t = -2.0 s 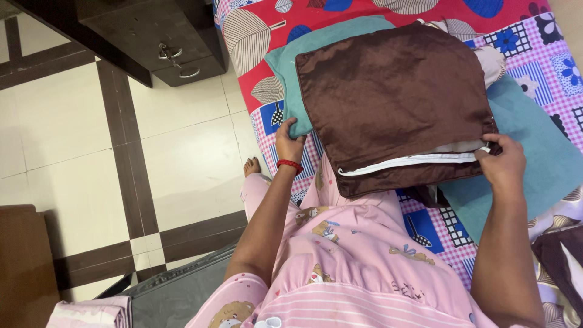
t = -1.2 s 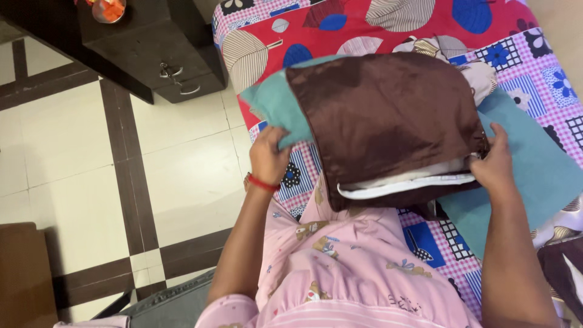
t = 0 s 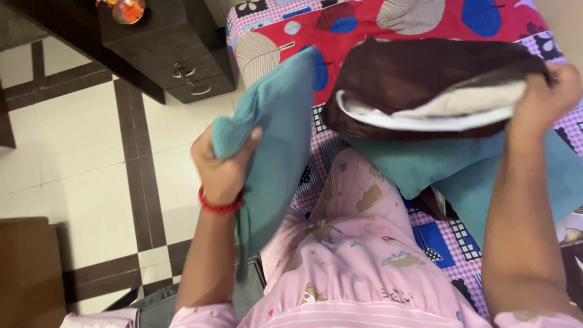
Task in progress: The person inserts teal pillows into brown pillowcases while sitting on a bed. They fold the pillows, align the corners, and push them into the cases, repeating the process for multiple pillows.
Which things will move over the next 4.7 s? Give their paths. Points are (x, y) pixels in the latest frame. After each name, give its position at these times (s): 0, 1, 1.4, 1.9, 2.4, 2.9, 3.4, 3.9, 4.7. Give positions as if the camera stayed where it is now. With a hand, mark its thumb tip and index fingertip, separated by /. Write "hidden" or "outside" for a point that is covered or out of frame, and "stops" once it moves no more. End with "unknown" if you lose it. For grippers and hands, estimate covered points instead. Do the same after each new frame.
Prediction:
teal pillow: (275, 141) (304, 180) (300, 180) (324, 133) (334, 168) (339, 183) (329, 196) (334, 182) (336, 139)
brown pillowcase with leaf-print side: (433, 87) (372, 60) (360, 94) (345, 61) (337, 70) (350, 80) (334, 100) (340, 98) (372, 73)
left hand: (257, 136)/(246, 137) (283, 194)/(262, 199) (304, 151)/(298, 130) (369, 146)/(364, 112) (345, 118)/(343, 108) (349, 125)/(343, 117) (294, 158)/(292, 150) (332, 167)/(318, 157) (324, 136)/(309, 125)
right hand: (531, 80)/(536, 72) (380, 36)/(387, 31) (346, 63)/(345, 61) (362, 70)/(359, 62) (331, 109)/(320, 99) (356, 127)/(354, 115) (346, 173)/(339, 168) (356, 152)/(349, 144) (377, 147)/(400, 124)

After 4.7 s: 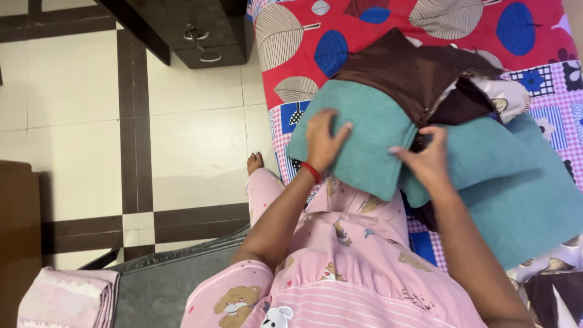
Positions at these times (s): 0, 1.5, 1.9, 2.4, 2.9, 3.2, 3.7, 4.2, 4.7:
teal pillow: (360, 132) (411, 151) (412, 160) (413, 180) (427, 182) (424, 169) (407, 157) (405, 148) (398, 138)
brown pillowcase with leaf-print side: (410, 73) (443, 79) (444, 65) (420, 99) (425, 115) (430, 95) (397, 91) (399, 86) (388, 86)
left hand: (349, 127)/(336, 112) (327, 151)/(325, 130) (362, 193)/(363, 150) (343, 161)/(339, 161) (345, 160)/(346, 151) (343, 130)/(348, 122) (322, 152)/(321, 140) (346, 121)/(349, 111) (317, 144)/(319, 137)
right hand: (398, 148)/(426, 128) (505, 176)/(502, 166) (440, 96)/(440, 88) (407, 126)/(403, 123) (390, 248)/(387, 210) (390, 247)/(387, 203) (379, 231)/(366, 186) (354, 209)/(350, 167) (368, 205)/(365, 151)

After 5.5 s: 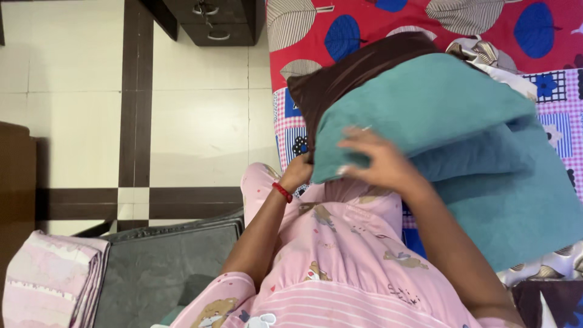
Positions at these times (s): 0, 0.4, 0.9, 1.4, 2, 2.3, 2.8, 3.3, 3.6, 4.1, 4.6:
teal pillow: (405, 105) (394, 109) (372, 110) (352, 107) (371, 129) (363, 129) (337, 125) (352, 94) (383, 82) (391, 90) (368, 114)
brown pillowcase with leaf-print side: (351, 73) (345, 71) (349, 62) (398, 53) (411, 67) (398, 67) (343, 67) (345, 49) (332, 54) (331, 71) (329, 77)
left hand: (314, 166)/(317, 163) (381, 147)/(370, 110) (413, 156)/(425, 97) (379, 151)/(384, 107) (399, 110)/(405, 99) (376, 106)/(381, 103) (284, 123)/(272, 121) (275, 115)/(284, 116) (312, 114)/(317, 112) (313, 152)/(320, 140) (295, 161)/(283, 139)
right hand: (345, 176)/(340, 145) (482, 98)/(455, 99) (426, 90)/(416, 88) (387, 151)/(399, 157) (406, 172)/(410, 173) (389, 145)/(400, 158) (398, 130)/(405, 127) (336, 165)/(335, 126) (338, 118)/(320, 93) (326, 129)/(320, 112) (433, 97)/(427, 96)

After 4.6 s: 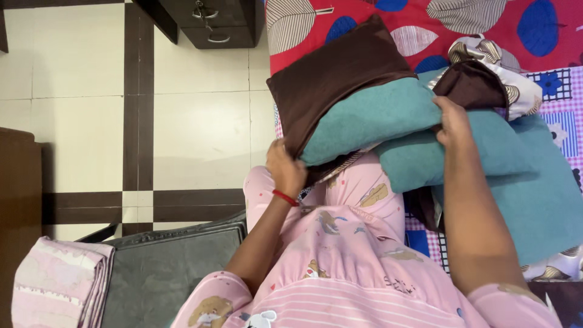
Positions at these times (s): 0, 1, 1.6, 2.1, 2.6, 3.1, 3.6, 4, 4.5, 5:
teal pillow: (372, 114) (292, 136) (339, 122) (349, 127) (351, 124) (354, 111) (362, 123) (359, 144) (348, 149) (350, 139)
brown pillowcase with leaf-print side: (332, 77) (289, 87) (345, 72) (350, 78) (352, 77) (353, 78) (352, 82) (352, 98) (329, 113) (328, 100)
left hand: (299, 160)/(287, 138) (330, 141)/(329, 123) (401, 132)/(413, 110) (380, 152)/(376, 150) (380, 171)/(386, 159) (308, 143)/(296, 137) (318, 125)/(325, 101) (327, 139)/(327, 133) (317, 157)/(320, 152) (349, 175)/(333, 141)
right hand: (436, 96)/(430, 96) (344, 123)/(338, 116) (416, 133)/(427, 124) (407, 136)/(430, 123) (401, 157)/(391, 145) (396, 115)/(415, 118) (399, 100)/(398, 96) (393, 134)/(390, 132) (387, 142)/(407, 111) (392, 118)/(393, 103)

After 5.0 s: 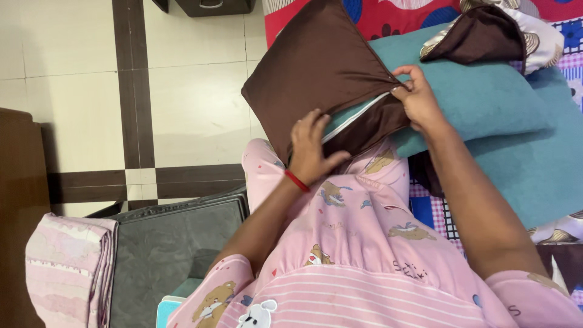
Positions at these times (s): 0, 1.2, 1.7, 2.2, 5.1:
teal pillow: (346, 117) (287, 54) hidden hidden hidden
brown pillowcase with leaf-print side: (321, 75) (387, 59) (372, 52) (368, 55) outside
teal pillow: (465, 96) (465, 96) (465, 96) (465, 96) (357, 110)
brown pillowcase with leaf-print side: (487, 36) (487, 36) (487, 36) (487, 36) (487, 6)
left hand: (345, 156)/(327, 120) (281, 75)/(289, 69) (347, 17)/(342, 12) (332, 44)/(325, 34) outside
right hand: (392, 90)/(393, 73) (321, 97)/(325, 58) (357, 53)/(370, 20) (361, 82)/(389, 33) (456, 75)/(485, 47)

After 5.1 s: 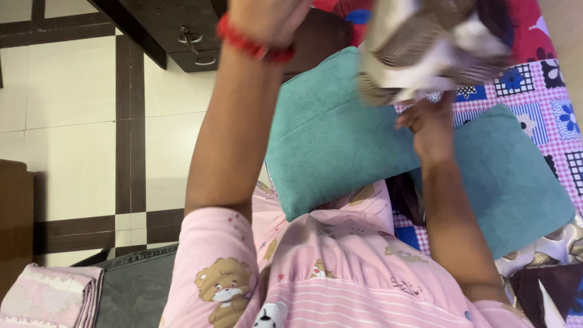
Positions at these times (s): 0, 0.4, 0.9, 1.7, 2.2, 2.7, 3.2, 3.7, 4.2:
teal pillow: (337, 137) (287, 169) (315, 191) (322, 130) (336, 123) (401, 101) (403, 104) (364, 164) (365, 127)
brown pillowcase with leaf-print side: (433, 50) (336, 104) (328, 110) (455, 89) (488, 119) (468, 102) (462, 79) (421, 27) (411, 31)
left hand: outside (223, 82)/(202, 66) (275, 156)/(266, 148) (272, 131)/(280, 135) (286, 80)/(284, 79) (358, 121)/(348, 83) (396, 115)/(382, 77) (405, 100)/(397, 97) (370, 56)/(354, 39)
right hand: (418, 104)/(439, 81) (369, 194)/(363, 172) (409, 101)/(424, 87) (541, 49)/(540, 38) (555, 59)/(562, 59) (506, 21)/(513, 18) (454, 2)/(452, 3) (380, 88)/(377, 78) (378, 97)/(389, 85)

